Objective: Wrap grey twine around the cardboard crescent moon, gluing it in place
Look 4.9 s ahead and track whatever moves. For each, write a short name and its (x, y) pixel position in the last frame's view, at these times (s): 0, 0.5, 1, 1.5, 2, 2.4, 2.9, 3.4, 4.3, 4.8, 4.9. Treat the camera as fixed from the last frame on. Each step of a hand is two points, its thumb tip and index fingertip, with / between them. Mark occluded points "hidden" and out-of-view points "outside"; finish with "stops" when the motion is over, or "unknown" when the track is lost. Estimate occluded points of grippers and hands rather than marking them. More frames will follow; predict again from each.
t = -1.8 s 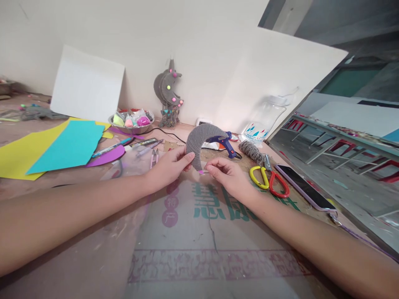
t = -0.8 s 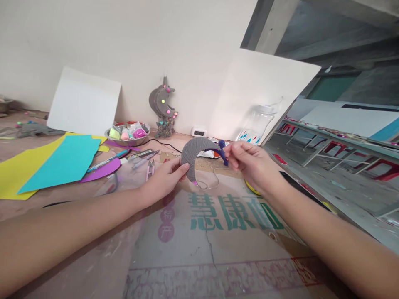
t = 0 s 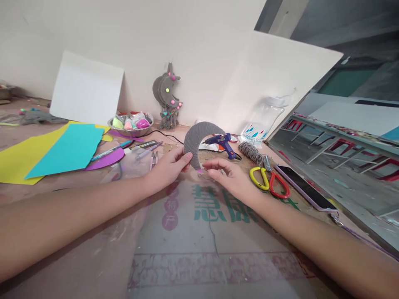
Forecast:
twine-wrapped crescent moon: (194, 137) (194, 136) (194, 137) (172, 151) (175, 146) stops
loose grey twine strand: (205, 169) (206, 171) (206, 173) (202, 179) (204, 173) (204, 175) (203, 177) (205, 181) (202, 175) stops
left hand: (193, 154)/(189, 165) (197, 158)/(193, 163) (199, 162)/(195, 163) (199, 158)/(195, 164) (197, 152)/(193, 170) (197, 156)/(193, 173) (201, 159)/(194, 174) (199, 157)/(191, 172) (200, 159)/(193, 175) stops
right hand: (207, 171)/(205, 167) (207, 173)/(207, 175) (209, 174)/(209, 179) (203, 181)/(205, 178) (204, 174)/(204, 180) (203, 175)/(204, 181) (203, 175)/(204, 184) (213, 162)/(217, 174) (203, 174)/(203, 177) (204, 173)/(204, 175) (204, 173)/(205, 178)

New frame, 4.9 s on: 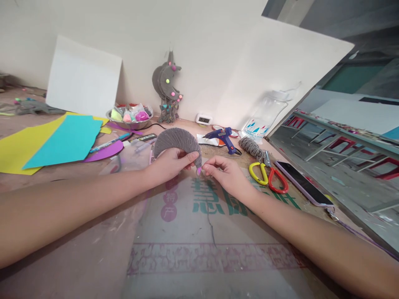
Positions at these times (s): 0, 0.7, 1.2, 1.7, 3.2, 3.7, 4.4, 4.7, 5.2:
twine-wrapped crescent moon: (178, 139) (179, 139) (179, 140) (179, 140) (177, 139) (177, 138) (171, 134) (170, 132) (168, 131)
blue hot glue gun: (224, 135) (224, 135) (224, 135) (224, 135) (224, 135) (227, 136) (232, 145) (221, 151) (220, 155)
loose grey twine strand: (203, 168) (203, 169) (203, 169) (203, 169) (216, 173) (216, 173) hidden hidden hidden
left hand: (200, 153)/(192, 169) (201, 156)/(192, 170) (202, 157)/(192, 171) (200, 154)/(193, 170) (198, 152)/(192, 167) (199, 152)/(193, 167) (192, 144)/(187, 158) (189, 141)/(186, 155) (186, 139)/(184, 153)
right hand: (203, 167)/(205, 172) (202, 170)/(201, 175) (203, 170)/(201, 175) (203, 167)/(204, 176) (232, 145)/(236, 137) (230, 151)/(229, 141) (219, 153)/(219, 155) (216, 159)/(212, 159) (215, 163)/(219, 165)

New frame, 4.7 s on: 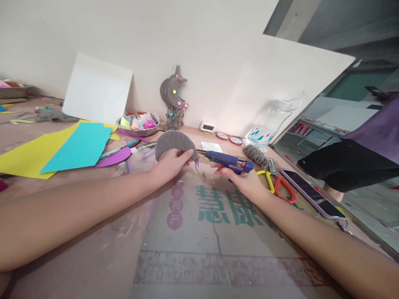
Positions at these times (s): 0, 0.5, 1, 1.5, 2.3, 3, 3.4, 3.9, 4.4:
right hand: (221, 167)/(217, 167) (220, 171)/(224, 173) (218, 172)/(219, 171) (217, 172)/(218, 171) (216, 172)/(219, 171) (216, 171)/(217, 168) stops

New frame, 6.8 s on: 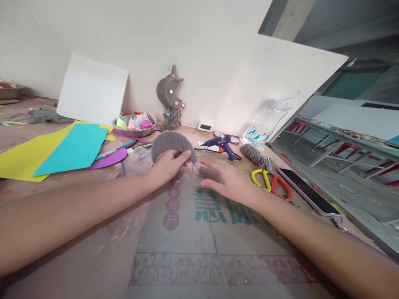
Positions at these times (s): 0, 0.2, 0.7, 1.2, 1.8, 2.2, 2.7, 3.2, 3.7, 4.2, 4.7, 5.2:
twine-wrapped crescent moon: (174, 141) (173, 141) (179, 146) (176, 143) (177, 143) (182, 147) (179, 145) (181, 146) (183, 149) (195, 146) (193, 146) (190, 146)
loose grey twine strand: (197, 173) (194, 180) (205, 169) (207, 168) (200, 173) (203, 172) (203, 172) (203, 171) (205, 171) hidden hidden hidden
left hand: (191, 150)/(188, 164) (192, 150)/(188, 164) (197, 161)/(189, 176) (193, 157)/(188, 171) (194, 158)/(189, 172) (199, 164)/(191, 177) (198, 161)/(192, 175) (198, 163)/(192, 176) (200, 166)/(192, 179) (201, 176)/(201, 172) (202, 181)/(206, 176) (201, 181)/(205, 179)
right hand: (203, 181)/(200, 163) (196, 188)/(193, 186) (214, 164)/(211, 169) (216, 159)/(212, 155) (202, 175)/(201, 173) (204, 173)/(202, 175) (206, 171)/(205, 173) (205, 171)/(204, 175) (204, 170)/(202, 173) (209, 166)/(211, 172) (208, 167)/(209, 173) (207, 168)/(206, 173)

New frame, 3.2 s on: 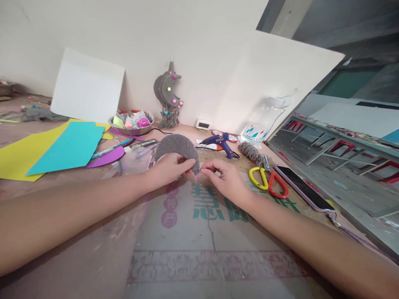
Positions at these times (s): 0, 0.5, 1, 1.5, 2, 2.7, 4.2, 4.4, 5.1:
twine-wrapped crescent moon: (179, 145) (182, 147) (193, 144) (191, 144) (189, 144) (188, 145) (180, 140) stops
left hand: (196, 161)/(190, 174) (199, 164)/(191, 177) (199, 174)/(199, 170) (200, 179)/(204, 174) (199, 179)/(203, 177) (200, 180)/(203, 176) (193, 149)/(187, 167) (192, 150)/(188, 168) (192, 149)/(188, 165)
right hand: (203, 169)/(202, 173) (202, 168)/(200, 171) (207, 164)/(209, 170) (206, 165)/(207, 171) (205, 166)/(204, 171) (205, 166)/(205, 171) (200, 173)/(201, 174) (200, 171)/(202, 173) (213, 158)/(207, 157)

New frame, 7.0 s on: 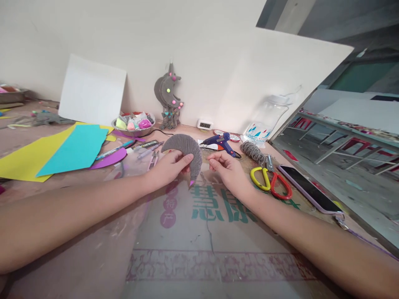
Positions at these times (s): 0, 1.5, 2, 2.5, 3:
right hand: (210, 160)/(208, 161) (202, 169)/(201, 172) (209, 159)/(204, 167) (204, 166)/(201, 169) (204, 169)/(201, 171)

